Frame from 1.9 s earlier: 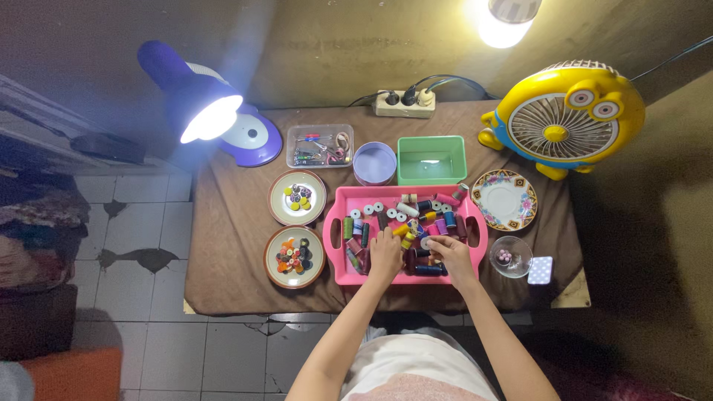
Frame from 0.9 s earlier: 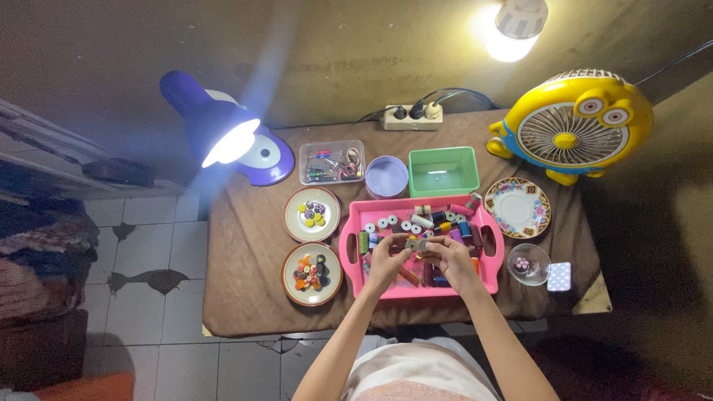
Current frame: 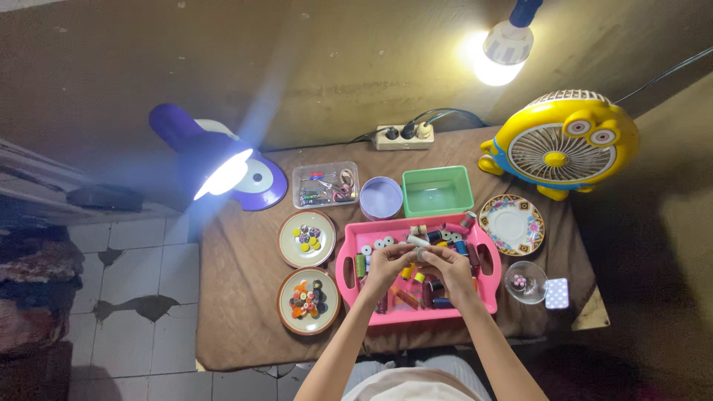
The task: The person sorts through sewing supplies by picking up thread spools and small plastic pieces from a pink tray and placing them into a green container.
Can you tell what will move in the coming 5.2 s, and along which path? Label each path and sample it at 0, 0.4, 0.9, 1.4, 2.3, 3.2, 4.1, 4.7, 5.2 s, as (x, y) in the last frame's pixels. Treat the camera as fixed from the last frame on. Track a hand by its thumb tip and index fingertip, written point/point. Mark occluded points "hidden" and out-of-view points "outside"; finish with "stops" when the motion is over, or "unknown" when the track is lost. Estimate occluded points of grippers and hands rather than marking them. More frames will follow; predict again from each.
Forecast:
gray thread spool with white ends: (421, 254) (442, 221) (408, 208) (407, 212) (409, 205) (409, 205) hidden hidden hidden
small thread spool with white ends: hidden hidden hidden hidden (452, 230) (440, 231) (411, 208) stops
left hand: (413, 254)/(415, 246) (409, 209)/(402, 210) (407, 207)/(404, 206) (409, 208)/(404, 210) (407, 202)/(405, 208) (435, 226)/(433, 226) (407, 216)/(404, 217) (406, 210)/(403, 212) (403, 210)/(398, 213)
right hand: (427, 254)/(422, 249) (446, 218)/(443, 214) (411, 205)/(410, 201) (411, 210)/(409, 203) (450, 228)/(453, 228) (447, 227)/(443, 229) (415, 210)/(411, 205) (450, 192)/(454, 191) (452, 236)/(461, 236)

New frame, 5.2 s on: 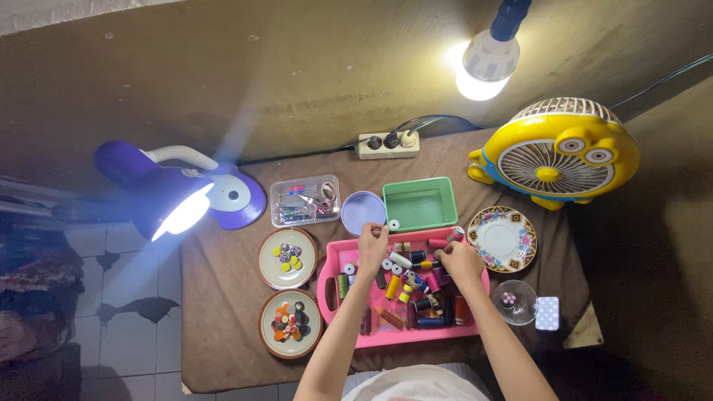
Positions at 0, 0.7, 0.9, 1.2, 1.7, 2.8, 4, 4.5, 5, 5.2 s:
grayish thread spool with white ends: (447, 250) (410, 252) (398, 251) (400, 257) (396, 257) (401, 232) (389, 249) (386, 249) (393, 253) (386, 247)
left hand: (385, 227)/(380, 229) (405, 251)/(407, 249) (385, 252)/(383, 249) (384, 271)/(380, 259) (395, 262)/(390, 255) (399, 235)/(403, 227) (393, 243)/(399, 243) (398, 244)/(398, 242) (410, 257)/(405, 254) (400, 242)/(400, 243)
right hand: (437, 253)/(447, 252) (413, 257)/(410, 252) (405, 254)/(403, 249) (403, 258)/(400, 254) (404, 257)/(399, 252) (415, 234)/(411, 232) (410, 253)/(408, 251) (408, 254)/(412, 253) (416, 249)/(417, 248) (414, 255)/(416, 253)

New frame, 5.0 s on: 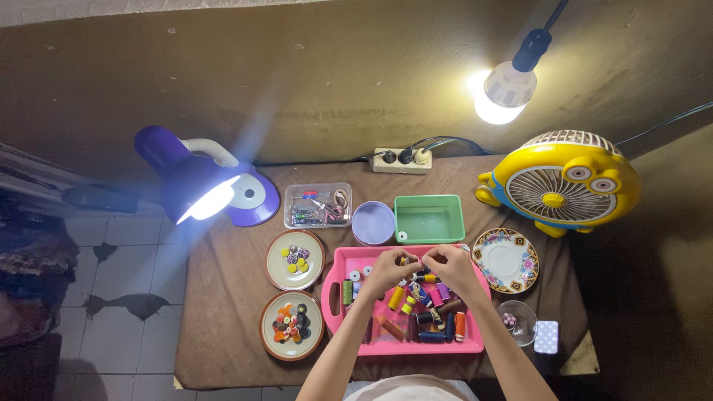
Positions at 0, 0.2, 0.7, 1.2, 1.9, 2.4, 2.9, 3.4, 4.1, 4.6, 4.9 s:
grayish thread spool with white ends: (403, 261) (398, 254) (406, 263) (406, 259) (420, 258) (417, 231) (414, 240) stops
dark thread spool with white ends: (401, 281) (401, 281) (401, 281) (401, 281) (401, 281) (401, 281) (401, 281) (401, 281) (404, 281) (413, 275) (420, 270)
left hand: (420, 266)/(414, 263) (412, 251)/(411, 252) (422, 269)/(416, 265) (421, 260)/(422, 255) (418, 262)/(402, 225) (399, 239)/(393, 238) (401, 243)/(395, 241) (400, 244)/(394, 241) (400, 243)/(395, 243) (400, 237)/(394, 235) (399, 236)/(392, 230)
right hand: (426, 259)/(427, 258) (424, 265)/(425, 263) (428, 262)/(429, 260) (427, 262)/(424, 257) (424, 261)/(421, 252) (418, 232)/(421, 228) (415, 240)/(415, 229) (416, 234)/(419, 224) (403, 288)/(403, 280) (419, 274)/(412, 269) (425, 268)/(420, 262)

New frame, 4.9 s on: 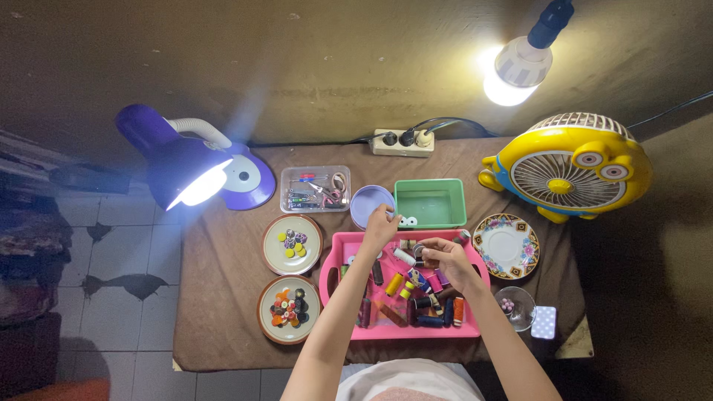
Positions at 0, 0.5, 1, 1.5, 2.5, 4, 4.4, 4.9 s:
dark thread spool with white ends: (420, 252) (427, 236) (422, 249) (413, 242) (424, 235) (412, 223) stops
left hand: (400, 217)/(392, 211) (416, 242)/(416, 244) (424, 249)/(425, 253) (412, 241)/(411, 238) (418, 241)/(418, 246) (400, 226)/(394, 226) (393, 221)/(392, 224) (358, 255)/(356, 255)
right hand: (425, 250)/(420, 244) (436, 240)/(432, 233) (430, 249)/(423, 245) (420, 245)/(416, 236) (431, 237)/(426, 233) (416, 223)/(414, 214) (400, 225)/(406, 225) (376, 259)/(379, 253)

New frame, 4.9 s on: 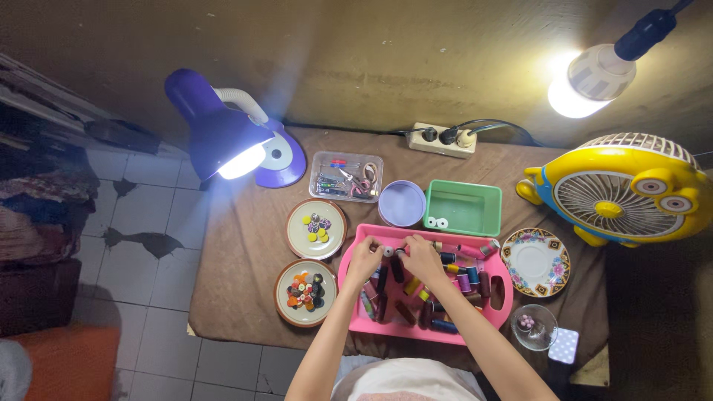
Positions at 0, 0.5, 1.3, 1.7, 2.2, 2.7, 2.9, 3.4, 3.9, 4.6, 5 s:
dark thread spool with white ends: (401, 252) (408, 248) (463, 222) (456, 218) (450, 223) stops
dark blue thread spool with white ends: (388, 252) hidden hidden hidden hidden hidden (393, 249) (398, 249) (416, 247) (418, 247) (423, 245)
left hand: (382, 246)/(380, 246) (405, 248)/(410, 245) (428, 224)/(423, 216) (427, 224)/(421, 221) (429, 225)/(421, 223) (408, 211)/(403, 211) (381, 223)/(378, 222) (399, 250)/(390, 245) (418, 254)/(414, 242) (421, 254)/(415, 240) (419, 246)/(423, 238)
right hand: (400, 253)/(404, 247) (419, 258)/(414, 246) (467, 224)/(468, 222) (457, 218)/(459, 212) (459, 218)/(455, 213) (396, 247)/(401, 239) (388, 251)/(397, 244) (400, 258)/(403, 244) (426, 253)/(424, 241) (427, 250)/(427, 248) (433, 251)/(430, 250)

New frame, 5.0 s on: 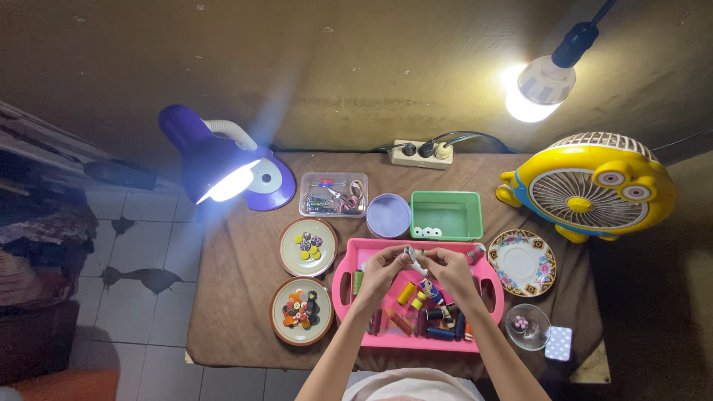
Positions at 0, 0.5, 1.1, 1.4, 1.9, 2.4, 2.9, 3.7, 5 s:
dark blue thread spool with white ends: (410, 254) (409, 250) (436, 238) (445, 219) (440, 234) stops
small thread spool with white ends: hidden hidden hidden hidden hidden hidden (378, 270) (447, 218) (450, 230)
left hand: (406, 255)/(410, 247) (410, 257)/(405, 250) (427, 240)/(429, 234) (415, 227)/(412, 218) (415, 234)/(412, 227) (416, 233)/(412, 233) (411, 225)/(405, 227) (417, 229)/(411, 222) (416, 232)/(412, 234)
right hand: (421, 259)/(418, 259) (420, 258)/(423, 256) (443, 240)/(441, 239) (447, 219)/(450, 214) (439, 235)/(439, 228) (445, 218)/(450, 210) (371, 268)/(375, 261) (446, 218)/(449, 213) (442, 226)/(446, 215)

